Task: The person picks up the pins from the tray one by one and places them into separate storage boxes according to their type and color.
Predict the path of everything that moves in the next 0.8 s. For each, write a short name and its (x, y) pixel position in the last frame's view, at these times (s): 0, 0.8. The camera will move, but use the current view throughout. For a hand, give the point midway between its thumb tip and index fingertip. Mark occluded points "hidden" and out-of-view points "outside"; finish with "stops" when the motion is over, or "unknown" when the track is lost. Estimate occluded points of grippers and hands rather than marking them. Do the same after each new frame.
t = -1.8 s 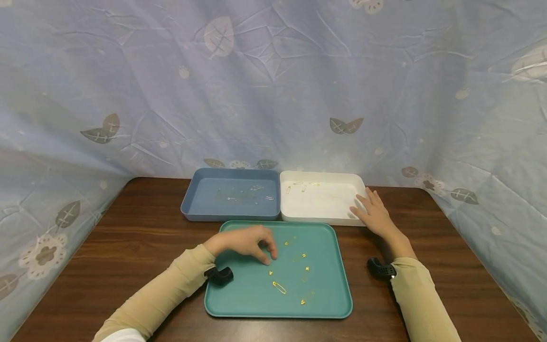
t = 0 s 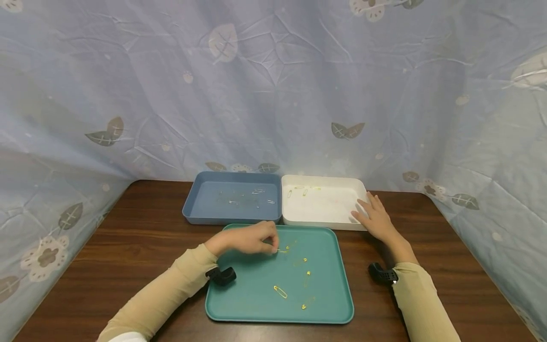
gold safety pin: (281, 251) (291, 220)
left hand: (275, 250) (295, 226)

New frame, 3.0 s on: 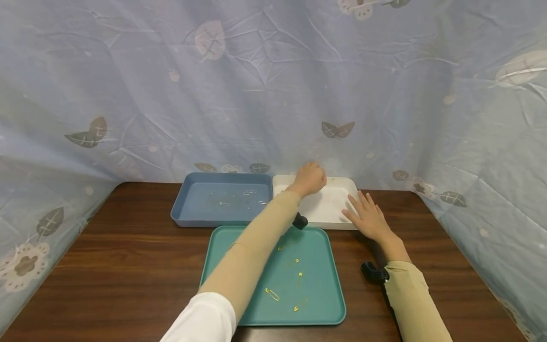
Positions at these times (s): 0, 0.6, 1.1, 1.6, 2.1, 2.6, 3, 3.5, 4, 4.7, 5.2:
left hand: (320, 181) (323, 181) (320, 182) (312, 196) (303, 209) (291, 219) (281, 230) (274, 247) (272, 270) (266, 288) (264, 290)

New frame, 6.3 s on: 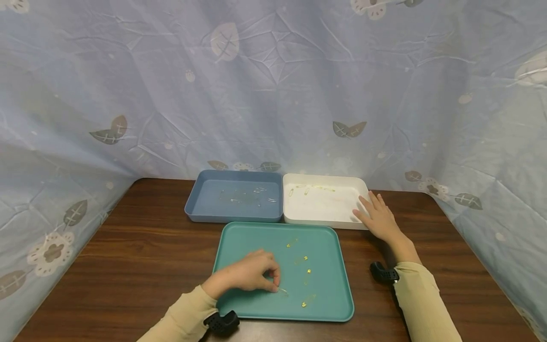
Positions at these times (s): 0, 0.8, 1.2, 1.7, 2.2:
gold safety pin: (282, 290) (284, 275) (288, 260) (295, 248) (308, 237)
left hand: (275, 288) (276, 273) (280, 261) (289, 249) (302, 239)

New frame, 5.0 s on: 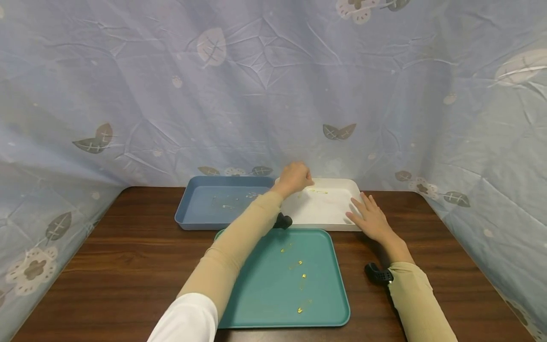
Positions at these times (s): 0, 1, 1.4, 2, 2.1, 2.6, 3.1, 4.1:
left hand: (310, 184) (306, 187) (299, 192) (288, 203) (287, 206) (283, 221) (284, 233) (285, 249)

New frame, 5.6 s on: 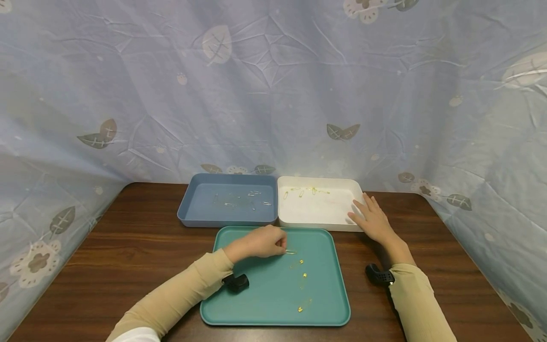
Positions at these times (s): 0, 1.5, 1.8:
gold safety pin: (290, 252) (293, 208) (294, 199)
left hand: (283, 251) (290, 209) (290, 200)

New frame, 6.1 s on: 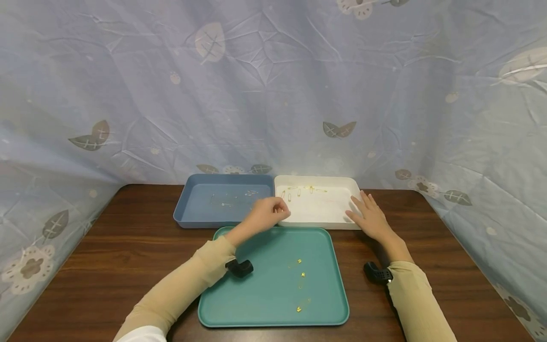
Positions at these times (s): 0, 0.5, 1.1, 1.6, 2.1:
left hand: (288, 213) (296, 233) (298, 258) (293, 263) (291, 263)

